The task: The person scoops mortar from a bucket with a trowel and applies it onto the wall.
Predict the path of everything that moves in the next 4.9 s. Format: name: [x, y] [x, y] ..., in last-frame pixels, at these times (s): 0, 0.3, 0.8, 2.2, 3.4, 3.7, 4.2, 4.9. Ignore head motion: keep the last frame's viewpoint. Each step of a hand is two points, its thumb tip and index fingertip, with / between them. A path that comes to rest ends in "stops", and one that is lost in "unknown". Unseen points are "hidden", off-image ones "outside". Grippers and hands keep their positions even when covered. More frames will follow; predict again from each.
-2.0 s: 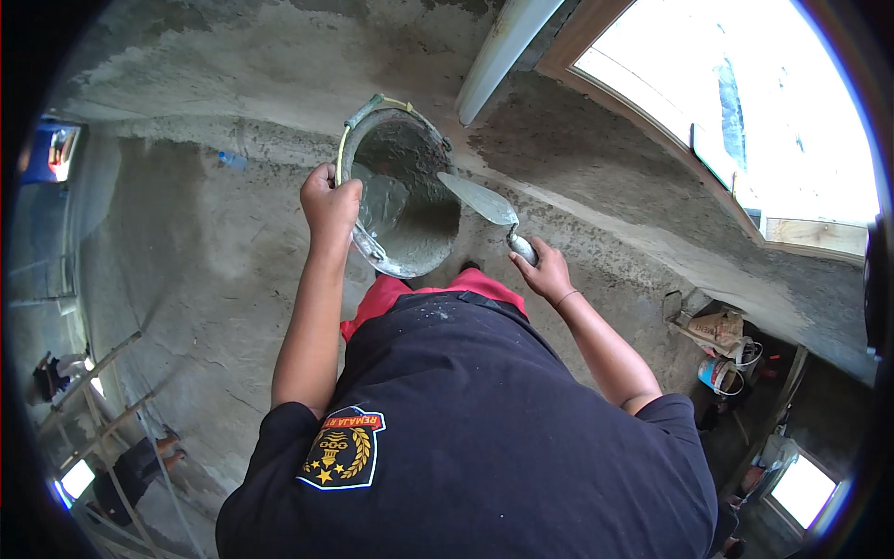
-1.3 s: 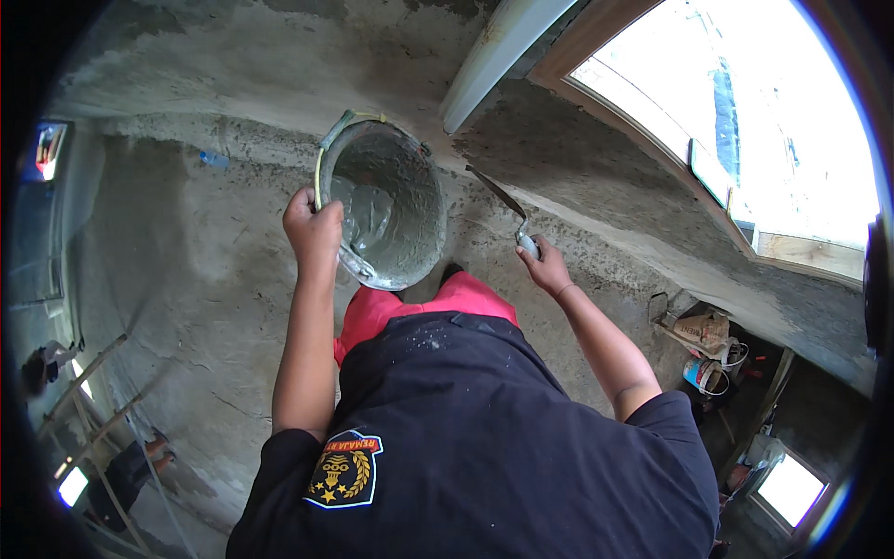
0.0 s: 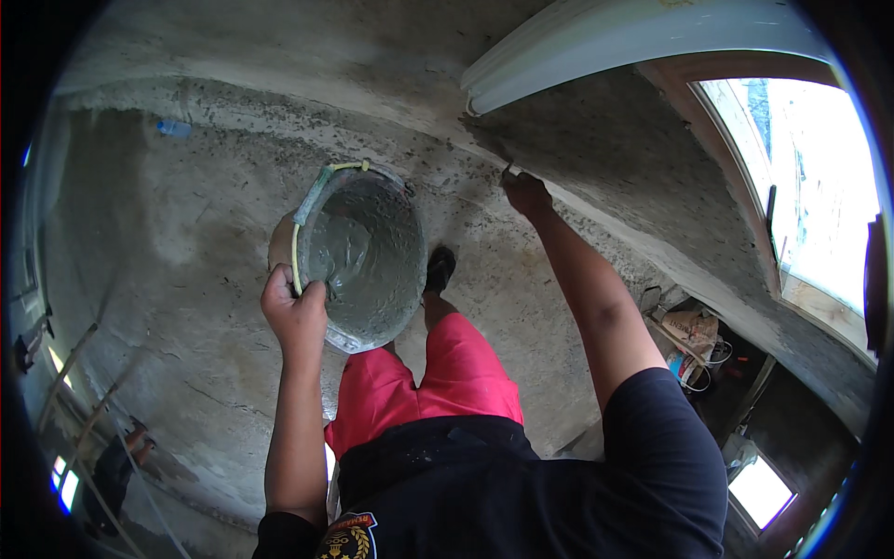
mortar bucket with yellow handle: [353, 257] [354, 257] [353, 263] [337, 276] [319, 346] [321, 340] [332, 330] [331, 337]
pointed metal trowel: [499, 152] [512, 165] [513, 158] [483, 257] [372, 312] [386, 300] [397, 293] [406, 293]
left hand: [313, 283]/[306, 286] [315, 282]/[307, 286] [315, 286]/[309, 289] [281, 274]/[268, 278] [207, 304]/[180, 321] [215, 302]/[189, 318] [223, 296]/[205, 300] [218, 304]/[199, 312]
right hand: [506, 183]/[511, 178] [512, 197]/[518, 191] [517, 188]/[528, 188] [521, 326]/[533, 297] [459, 348]/[473, 316] [466, 356]/[482, 318] [475, 361]/[488, 330] [479, 364]/[493, 335]

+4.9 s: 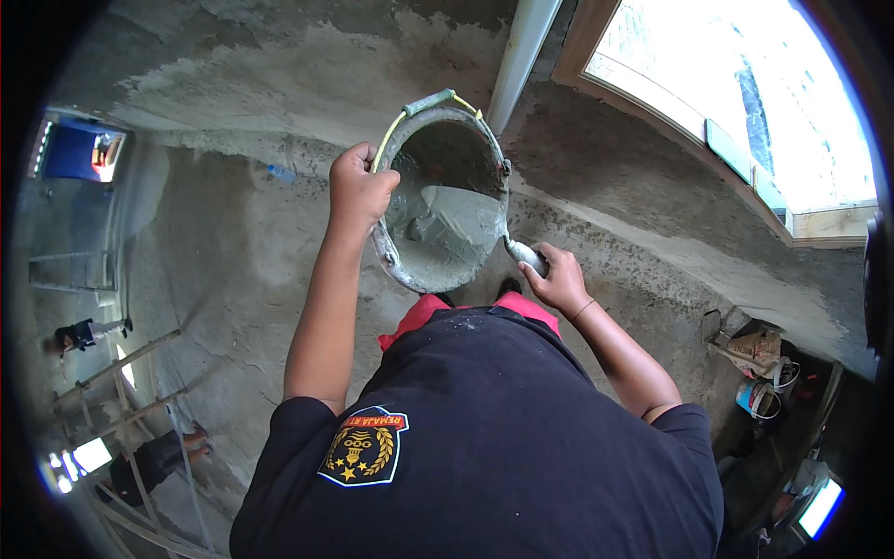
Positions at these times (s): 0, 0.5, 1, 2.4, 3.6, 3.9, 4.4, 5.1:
mortar bucket with yellow handle: [440, 194] [439, 197] [441, 198] [442, 207] [447, 203] [446, 197] [444, 197] [436, 217]
pointed metal trowel: [476, 221] [477, 221] [476, 226] [486, 242] [515, 236] [532, 228] [554, 195] [545, 180]
left hand: [392, 175]/[385, 173] [390, 177]/[384, 175] [393, 179]/[387, 177] [394, 191]/[388, 188] [399, 193]/[392, 193] [403, 192]/[398, 189] [402, 199]/[396, 202] [404, 229]/[400, 229]
right hand: [524, 267]/[533, 254] [524, 267]/[533, 256] [524, 272]/[532, 259] [522, 286]/[540, 275] [539, 281]/[554, 275] [550, 273]/[568, 267] [566, 228]/[578, 224] [553, 198]/[564, 209]

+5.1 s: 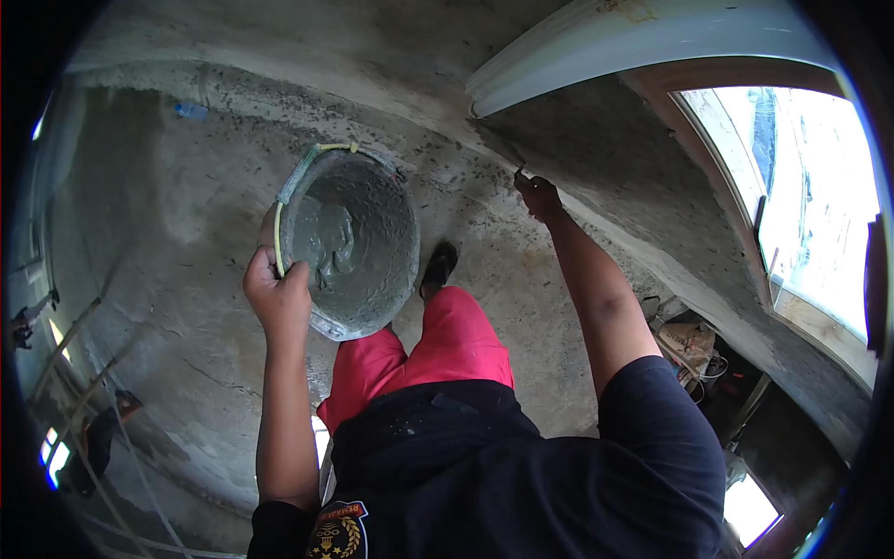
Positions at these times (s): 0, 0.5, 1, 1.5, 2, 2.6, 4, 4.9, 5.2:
mortar bucket with yellow handle: [345, 242] [345, 244] [346, 247] [347, 251] [348, 252] [349, 255] [350, 275] [426, 287] [426, 270]
pointed metal trowel: [508, 155] [509, 161] [512, 164] [509, 171] [516, 169] [508, 151] [452, 261] [427, 306] [430, 299]
left hand: [297, 263]/[291, 265] [307, 266]/[298, 270] [312, 269]/[303, 272] [316, 271]/[307, 274] [318, 271]/[309, 276] [321, 275]/[311, 279] [273, 250]/[258, 256] [329, 243]/[310, 248] [317, 234]/[301, 235]
right hand: [514, 182]/[525, 196] [520, 201]/[518, 195] [512, 196]/[521, 202] [511, 200]/[511, 195] [512, 199]/[517, 197] [520, 183]/[519, 187] [524, 314]/[535, 286] [506, 342]/[505, 309] [502, 340]/[512, 316]

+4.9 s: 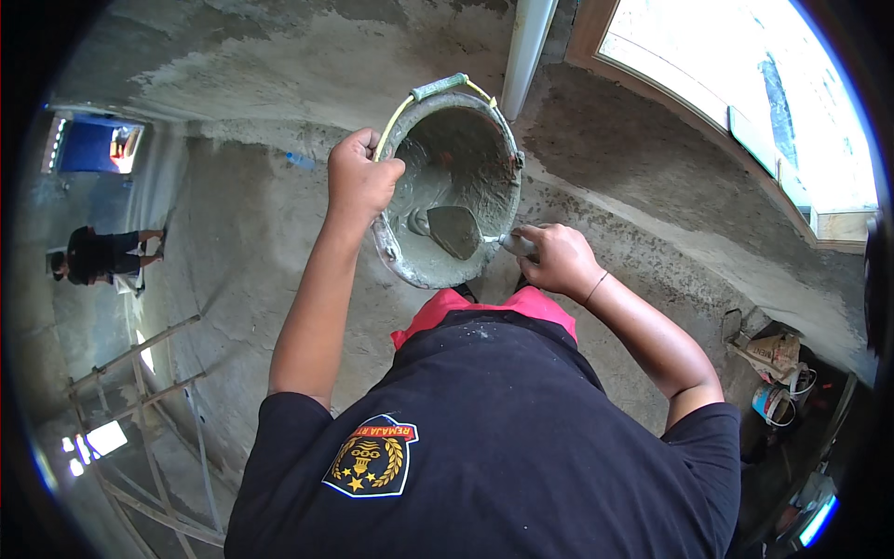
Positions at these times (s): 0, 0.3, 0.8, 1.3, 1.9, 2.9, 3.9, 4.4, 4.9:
mortar bucket with yellow handle: [447, 186] [448, 180] [440, 178] [436, 183] [432, 188] [427, 191] [428, 195] [426, 204] [426, 221]
pointed metal trowel: [468, 233] [473, 235] [483, 216] [488, 212] [485, 212] [493, 224] [514, 216] [543, 191] [550, 165]
left hand: [398, 162]/[389, 160] [393, 161]/[385, 158] [387, 168]/[385, 158] [382, 174]/[375, 173] [380, 177]/[372, 174] [379, 185]/[371, 185] [401, 200]/[396, 200] [402, 214]/[397, 216] [407, 235]/[403, 236]
right hand: [528, 259]/[526, 239] [528, 265]/[538, 251] [530, 256]/[541, 244] [533, 258]/[544, 245] [526, 260]/[539, 242] [529, 270]/[543, 257] [538, 255]/[555, 246] [559, 227]/[572, 223] [555, 180]/[566, 195]

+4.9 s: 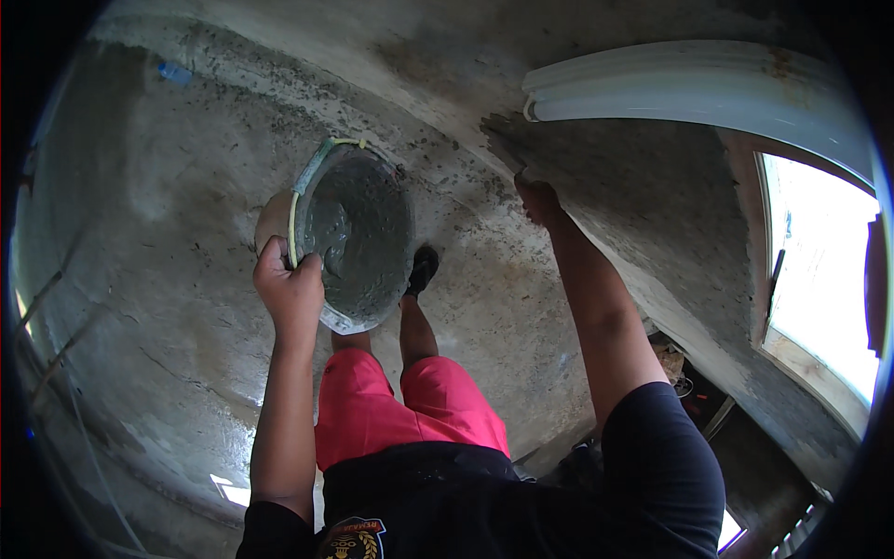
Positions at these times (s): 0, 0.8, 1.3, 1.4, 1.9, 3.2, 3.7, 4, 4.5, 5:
mortar bucket with yellow handle: [344, 235] [346, 239] [349, 241] [347, 243] [345, 242] [339, 265] [332, 312] [358, 340] [413, 378] [465, 418]
pointed metal trowel: [513, 155] [523, 175] [523, 174] [517, 184] [518, 172] [526, 243] [429, 273] [514, 242] [514, 275] [331, 393]
left hand: [309, 255]/[303, 260] [315, 263]/[308, 268] [319, 265]/[312, 269] [321, 265]/[313, 271] [318, 266]/[310, 272] [280, 271]/[270, 277] [209, 289]/[185, 284] [168, 291]/[140, 269] [198, 334]/[164, 315] [252, 436]/[211, 446]
right hand: [515, 177]/[520, 197] [516, 213]/[517, 208] [512, 215]/[521, 199] [508, 222]/[514, 211] [515, 189]/[517, 216] [538, 299]/[542, 294] [527, 318]/[542, 283] [615, 267]/[589, 221] [611, 323]/[586, 278] [468, 407]/[448, 363]

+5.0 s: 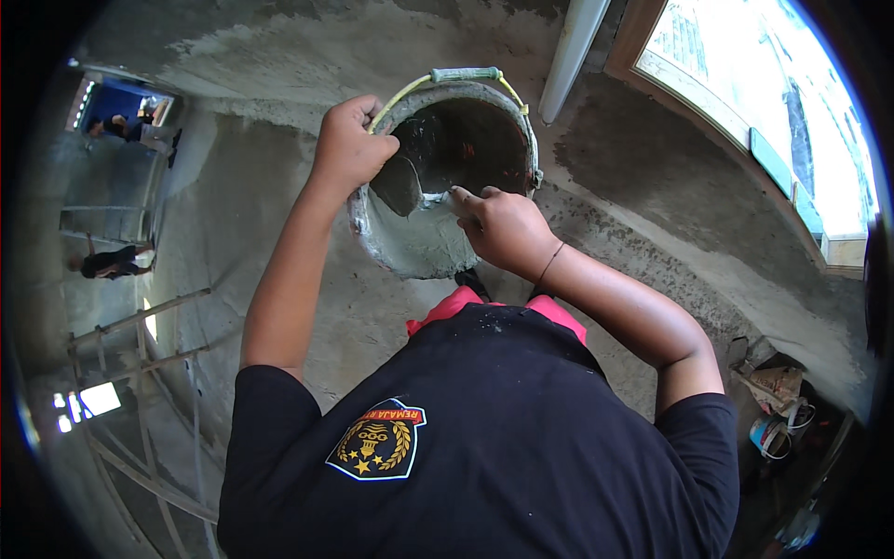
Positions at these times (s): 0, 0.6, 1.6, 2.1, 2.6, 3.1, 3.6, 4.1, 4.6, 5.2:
pointed metal trowel: [411, 190] [404, 199] [404, 181] [433, 184] [422, 206] [442, 170] [439, 187] [435, 172] [424, 202] [430, 188]
left hand: [386, 140]/[380, 132] [375, 143]/[371, 136] stops
right hand: [474, 220]/[462, 195] [469, 237]/[455, 204] [471, 212]/[461, 189] [487, 222]/[484, 197] [471, 240]/[466, 212] [482, 219]/[483, 190] [474, 228]/[479, 204] [470, 221]/[477, 196] [471, 244]/[468, 215] [493, 220]/[478, 199]

